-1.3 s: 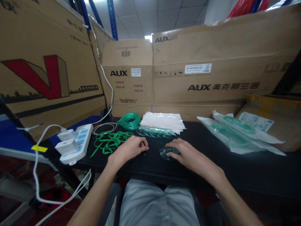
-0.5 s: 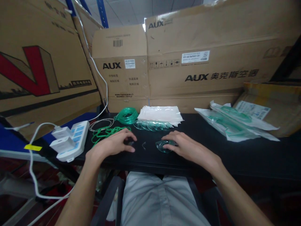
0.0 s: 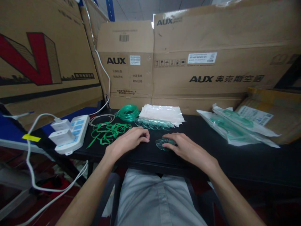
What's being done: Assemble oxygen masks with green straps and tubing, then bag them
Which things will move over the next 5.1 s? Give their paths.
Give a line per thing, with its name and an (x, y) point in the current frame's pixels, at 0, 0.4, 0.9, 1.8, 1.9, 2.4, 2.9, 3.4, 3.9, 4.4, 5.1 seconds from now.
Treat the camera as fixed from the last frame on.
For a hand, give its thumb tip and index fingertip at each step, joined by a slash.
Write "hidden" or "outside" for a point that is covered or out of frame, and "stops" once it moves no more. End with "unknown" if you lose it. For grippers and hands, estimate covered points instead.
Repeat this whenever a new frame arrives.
left hand: (148, 139)/(148, 141) (159, 141)/(159, 138) (162, 144)/(164, 138) stops

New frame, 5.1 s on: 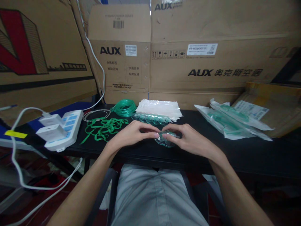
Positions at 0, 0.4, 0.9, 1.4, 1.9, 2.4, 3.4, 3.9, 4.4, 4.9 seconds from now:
clear green oxygen mask: (166, 139) (166, 138) (166, 138) (166, 129) (166, 119) (166, 123) (163, 127) (162, 126) (164, 127) (166, 129)
metal nose clip: (159, 136) (159, 136) (159, 136) (160, 130) (160, 118) (161, 120) (158, 123) (159, 124) (161, 125) (164, 128)
left hand: (159, 136)/(161, 134) (159, 136)/(161, 134) (160, 136)/(161, 134) (160, 130)/(157, 130) (161, 120)/(161, 119) (160, 123)/(161, 124) (158, 126)/(154, 127) (159, 125)/(157, 127) (161, 126)/(159, 128) (164, 131)/(161, 131)
right hand: (163, 136)/(161, 136) (164, 135)/(161, 135) (164, 136)/(161, 136) (166, 130)/(161, 125) (168, 121)/(167, 110) (169, 124)/(172, 117) (161, 124)/(162, 125) (162, 124)/(161, 125) (164, 128)/(162, 128) (167, 131)/(164, 131)

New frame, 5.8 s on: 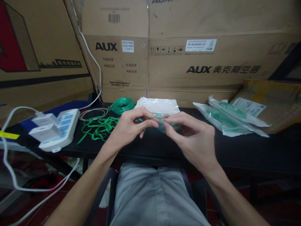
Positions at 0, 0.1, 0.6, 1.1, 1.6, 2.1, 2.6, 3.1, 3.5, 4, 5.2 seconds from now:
clear green oxygen mask: (162, 124) (163, 124) (168, 126) (160, 115) (158, 116) (160, 114) (159, 123) (161, 128) (160, 130) (156, 130) (157, 131)
metal nose clip: (165, 126) (166, 125) (168, 125) (163, 120) (159, 115) (158, 121) (157, 126) (158, 130) (157, 132) (153, 132) (156, 135)
left hand: (159, 123)/(157, 125) (158, 123)/(157, 125) (163, 126)/(159, 129) (159, 113)/(155, 121) (155, 113)/(157, 112) (156, 109)/(154, 110) (153, 128)/(155, 126) (152, 130)/(155, 131) (153, 132)/(156, 132) (148, 132)/(151, 132) (151, 133)/(154, 134)
right hand: (166, 125)/(162, 125) (166, 127)/(163, 127) (169, 120)/(167, 122) (156, 124)/(158, 111) (160, 124)/(159, 114) (161, 116)/(158, 108) (165, 129)/(161, 122) (165, 132)/(161, 128) (163, 135)/(159, 134) (157, 138)/(156, 130) (161, 136)/(158, 144)

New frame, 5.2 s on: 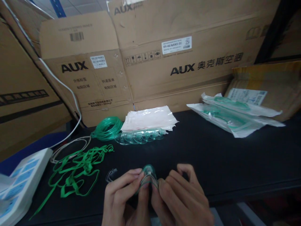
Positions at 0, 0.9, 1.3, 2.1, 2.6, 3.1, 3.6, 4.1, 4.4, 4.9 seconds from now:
clear green oxygen mask: (149, 175) (158, 176) (162, 171) (155, 197) stops
green elastic strap: hidden hidden hidden hidden (65, 143) (108, 133) (136, 135) (161, 127) (143, 138) (144, 161)
left hand: (141, 174)/(145, 179) (152, 163)/(151, 170) (167, 145)/(163, 148) (102, 174)/(92, 181) (62, 122)/(65, 123) (113, 121)/(114, 120) (133, 163)/(130, 148) (84, 161)/(89, 155) (107, 157)/(111, 147) (133, 153)/(137, 151)
right hand: (158, 179)/(156, 193) (166, 171)/(158, 185) (174, 162)/(172, 165) unknown

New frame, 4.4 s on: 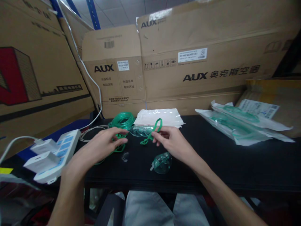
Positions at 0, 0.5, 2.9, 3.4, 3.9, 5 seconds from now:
clear green oxygen mask: (162, 163) (162, 163) (162, 163) (162, 163) (178, 148) (173, 150)
green elastic strap: (154, 130) (153, 148) (159, 153) (160, 153) (161, 155) (164, 153)
left hand: (126, 140)/(127, 134) (145, 140)/(147, 140) (159, 141)/(156, 143) (161, 141)/(161, 140) (165, 141)/(165, 142) (165, 142)/(168, 141)
right hand: (152, 134)/(151, 137) (163, 172)/(155, 155) unknown

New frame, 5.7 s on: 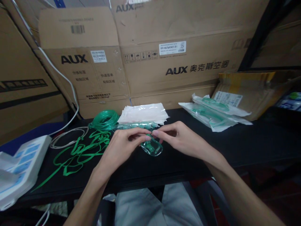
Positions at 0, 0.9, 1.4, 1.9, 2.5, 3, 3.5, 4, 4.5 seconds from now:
clear green oxygen mask: (153, 145) (153, 145) (148, 140) (149, 140) (155, 143) (157, 147) (155, 148) (156, 152) (155, 150)
green elastic strap: (149, 144) (147, 139) (152, 134) (146, 135) (135, 145) (135, 148) (136, 147) (142, 141) (139, 152)
left hand: (151, 137)/(151, 136) (152, 141)/(152, 137) (146, 138)/(145, 133) (147, 136)/(143, 134) (129, 127)/(128, 131) (127, 155)/(131, 147) (133, 142)/(133, 143) (141, 137)/(139, 142) (148, 143)/(149, 137)
right hand: (153, 134)/(152, 142) (155, 137)/(154, 140) (167, 129)/(168, 133) (158, 135)/(154, 128) (152, 157)/(142, 136) (153, 161)/(146, 141) (148, 165)/(143, 140) (148, 138)/(145, 138) (147, 140)/(144, 142)

